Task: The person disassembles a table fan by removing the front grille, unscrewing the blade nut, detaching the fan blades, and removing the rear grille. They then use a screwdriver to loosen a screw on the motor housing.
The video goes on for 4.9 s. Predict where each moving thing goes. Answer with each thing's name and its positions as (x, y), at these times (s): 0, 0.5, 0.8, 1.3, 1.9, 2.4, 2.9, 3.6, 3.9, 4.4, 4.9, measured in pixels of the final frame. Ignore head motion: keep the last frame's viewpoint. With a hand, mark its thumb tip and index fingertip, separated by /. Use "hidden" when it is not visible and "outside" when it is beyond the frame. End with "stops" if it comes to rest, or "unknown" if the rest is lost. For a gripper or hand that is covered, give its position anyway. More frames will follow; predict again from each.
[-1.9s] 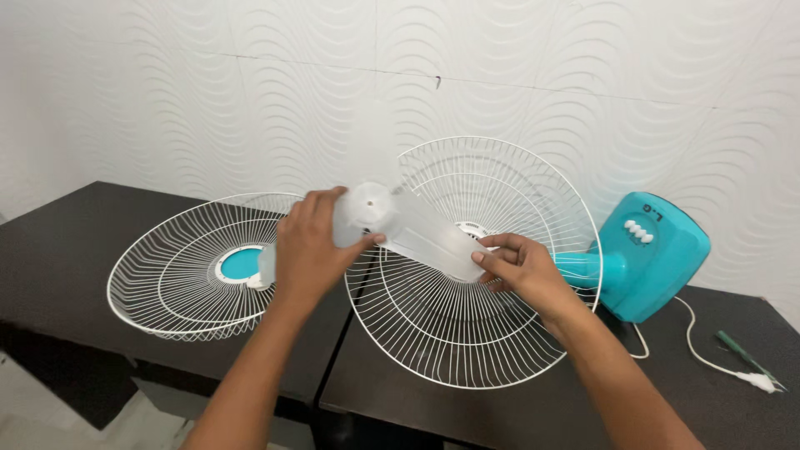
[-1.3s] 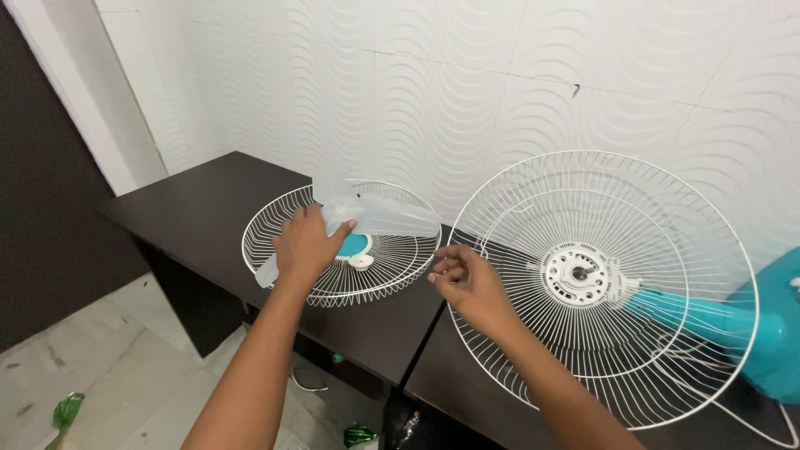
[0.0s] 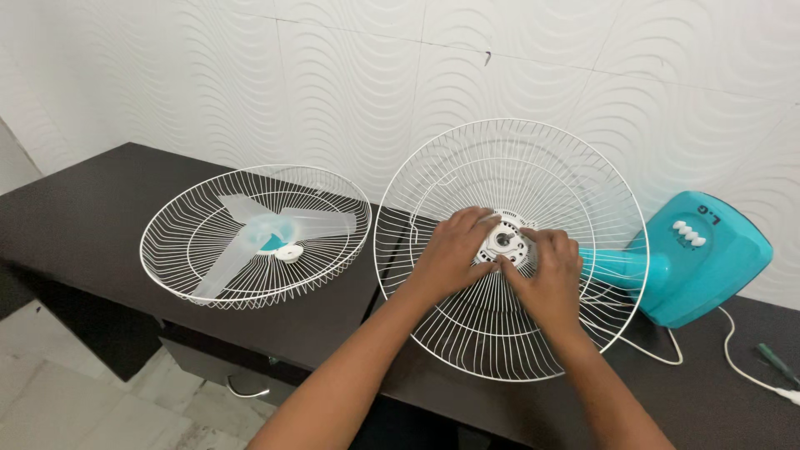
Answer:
left hand: (502, 268)/(500, 214) (495, 258)/(481, 240) (495, 255)/(485, 223) (488, 272)/(487, 222) (492, 278)/(486, 220) (492, 272)/(482, 219) (490, 274)/(482, 224) (491, 275)/(485, 224) (496, 261)/(490, 218) (499, 260)/(484, 234) (499, 264)/(481, 239)
right hand: (500, 260)/(522, 236) (511, 252)/(519, 244) (505, 255)/(516, 238) (484, 246)/(511, 229) (486, 251)/(498, 226) (504, 260)/(486, 231) (484, 249)/(511, 225) (498, 257)/(507, 224) (506, 259)/(514, 226) (509, 260)/(519, 235) (509, 258)/(515, 237)

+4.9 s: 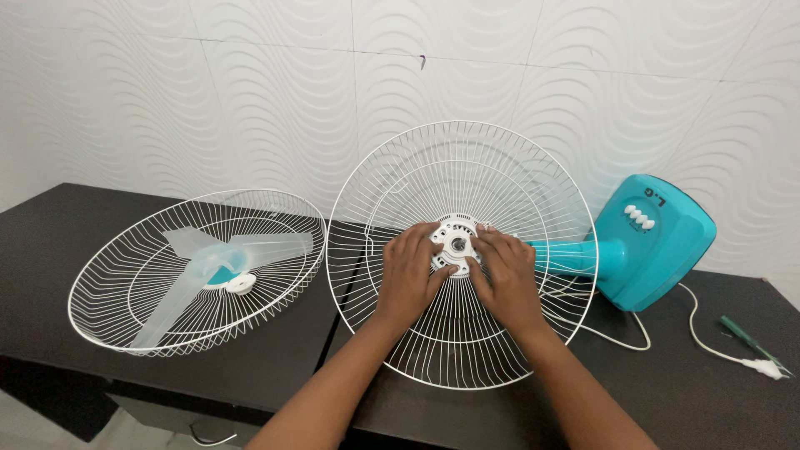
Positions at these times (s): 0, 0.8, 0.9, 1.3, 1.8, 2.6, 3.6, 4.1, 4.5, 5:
left hand: (459, 268)/(439, 245) (455, 273)/(448, 256) (449, 263)/(443, 256) (429, 263)/(441, 226) (430, 260)/(436, 225) (456, 265)/(450, 222) (467, 259)/(467, 228) (471, 265)/(463, 227) (478, 269)/(449, 225) (450, 282)/(438, 229)
right hand: (468, 262)/(472, 239) (473, 222)/(486, 214) (474, 229)/(486, 216) (441, 258)/(466, 227) (448, 264)/(443, 234) (469, 264)/(474, 229) (471, 259)/(481, 235) (475, 255)/(484, 236) (477, 243)/(490, 232) (456, 257)/(478, 232)

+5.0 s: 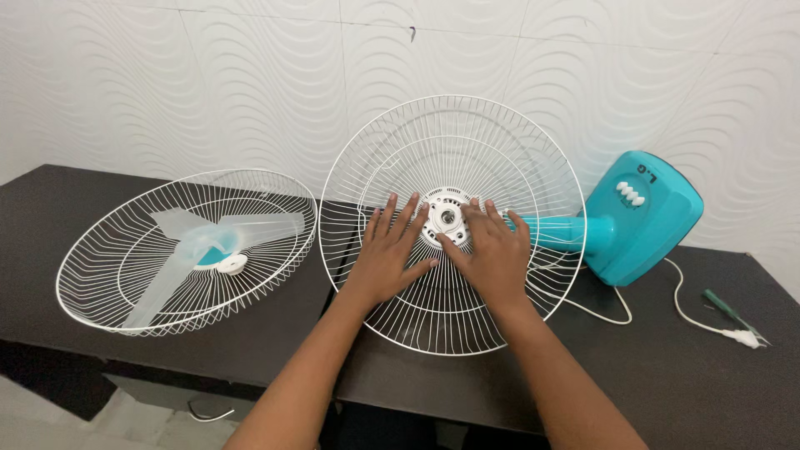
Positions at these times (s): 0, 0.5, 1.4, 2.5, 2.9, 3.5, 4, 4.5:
left hand: (437, 261)/(426, 208) (437, 263)/(423, 208) (437, 264)/(424, 209) (439, 262)/(426, 207) (428, 237)/(427, 202) (435, 235)/(430, 208) (436, 237)/(427, 224) (439, 246)/(431, 231)
right hand: (443, 236)/(465, 211) (438, 237)/(460, 212) (444, 239)/(438, 203) (434, 234)/(444, 205) (445, 239)/(442, 201) (445, 239)/(481, 203) (454, 235)/(479, 205) (457, 229)/(478, 211)

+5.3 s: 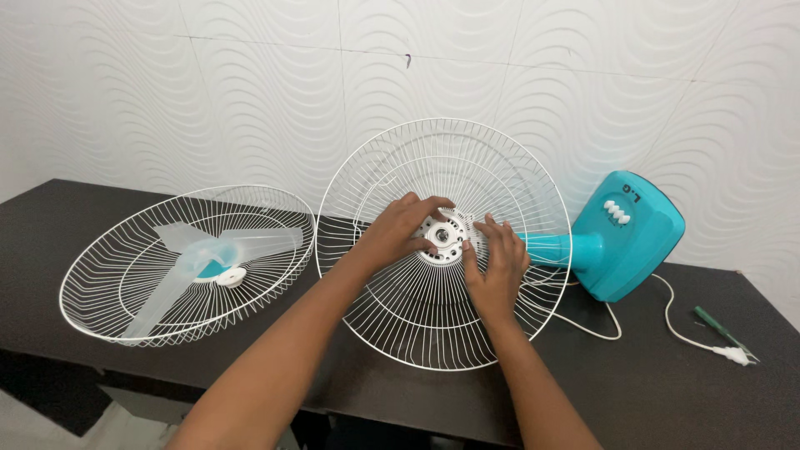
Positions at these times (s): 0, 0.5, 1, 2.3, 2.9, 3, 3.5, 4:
white wire rear grille with perforated hub: (442, 236) (442, 236) (442, 236) (442, 236) (442, 249) (442, 255) (450, 268) (450, 266)
white plastic grille lock ring: (441, 235) (443, 237) (442, 237) (444, 237) (447, 246) (450, 253) (456, 263) (454, 261)
left hand: (436, 254)/(451, 206) (459, 254)/(436, 220) (454, 254)/(443, 227) (416, 255)/(416, 222) (331, 287)/(339, 247) (332, 300)/(337, 260) (450, 284)/(444, 230) (452, 310)/(443, 237)
right hand: (465, 246)/(476, 226) (469, 247)/(476, 228) (471, 247)/(475, 229) (440, 256)/(464, 231) (439, 263)/(459, 241) (443, 271)/(461, 247) (449, 283)/(464, 251) (472, 275)/(450, 245)

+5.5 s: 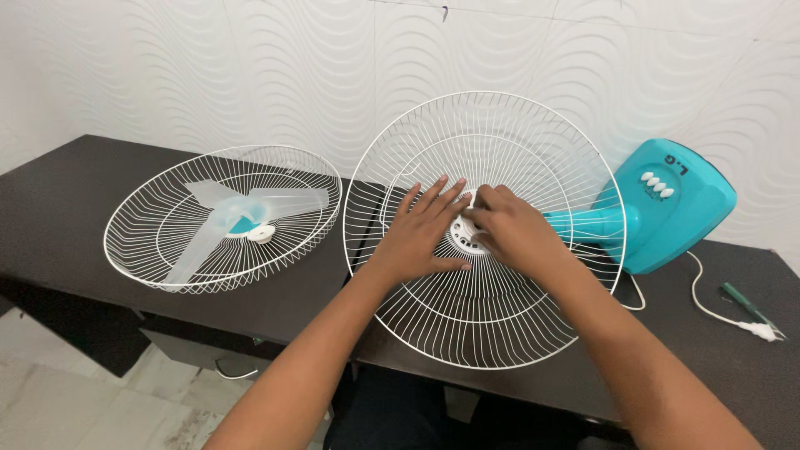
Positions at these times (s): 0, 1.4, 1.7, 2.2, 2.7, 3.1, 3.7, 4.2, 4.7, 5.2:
white wire rear grille with perforated hub: (479, 224) (480, 226) (482, 223) (480, 218) (481, 226) (481, 224) (479, 224) (480, 227) (468, 247) (467, 246)
white plastic grille lock ring: (476, 221) (481, 222) (483, 220) (483, 216) (483, 226) (484, 224) (483, 222) (481, 226) (469, 248) (468, 246)
left hand: (473, 273)/(470, 195) (474, 274)/(471, 195) (474, 274)/(470, 195) (473, 266)/(471, 190) (476, 260)/(482, 197) (486, 260)/(498, 209) (480, 262)/(496, 210) (483, 263)/(478, 207) (472, 274)/(450, 253) (472, 268)/(478, 221)
right hand: (477, 243)/(468, 216) (483, 243)/(473, 209) (490, 243)/(476, 210) (469, 236)/(481, 200) (486, 249)/(475, 215) (484, 246)/(502, 211) (486, 243)/(500, 208) (499, 241)/(507, 216) (486, 245)/(492, 233) (488, 245)/(490, 232)

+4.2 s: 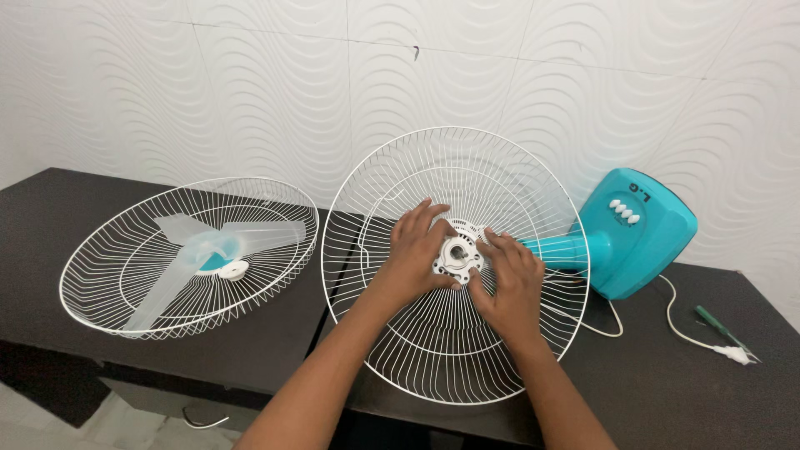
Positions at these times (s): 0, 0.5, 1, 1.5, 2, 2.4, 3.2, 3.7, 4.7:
translucent three-blade fan propeller: (210, 249) (210, 249) (210, 249) (210, 249) (210, 249) (210, 249) (210, 249) (211, 244) (107, 139)
white wire rear grille with perforated hub: (455, 255) (445, 274) (444, 274) (446, 275) (446, 275) (441, 280) (427, 258) (392, 258) (369, 254)
white plastic grille lock ring: (456, 254) (445, 275) (444, 274) (446, 274) (445, 274) (394, 244) (212, 238) (201, 234) (94, 128)
left hand: (459, 290)/(453, 235) (449, 302)/(427, 281) (449, 297)/(452, 250) (451, 297)/(454, 250) (450, 295)/(451, 246) (403, 261)/(393, 214) (243, 264)/(211, 245) (232, 271)/(196, 236) (146, 153)/(96, 126)
right hand: (474, 269)/(481, 243) (462, 272)/(468, 260) (464, 273)/(465, 259) (459, 278)/(459, 266) (542, 261)/(576, 235) (551, 282)/(554, 266) (543, 249)/(536, 237) (506, 231)/(498, 217) (489, 239)/(479, 222)

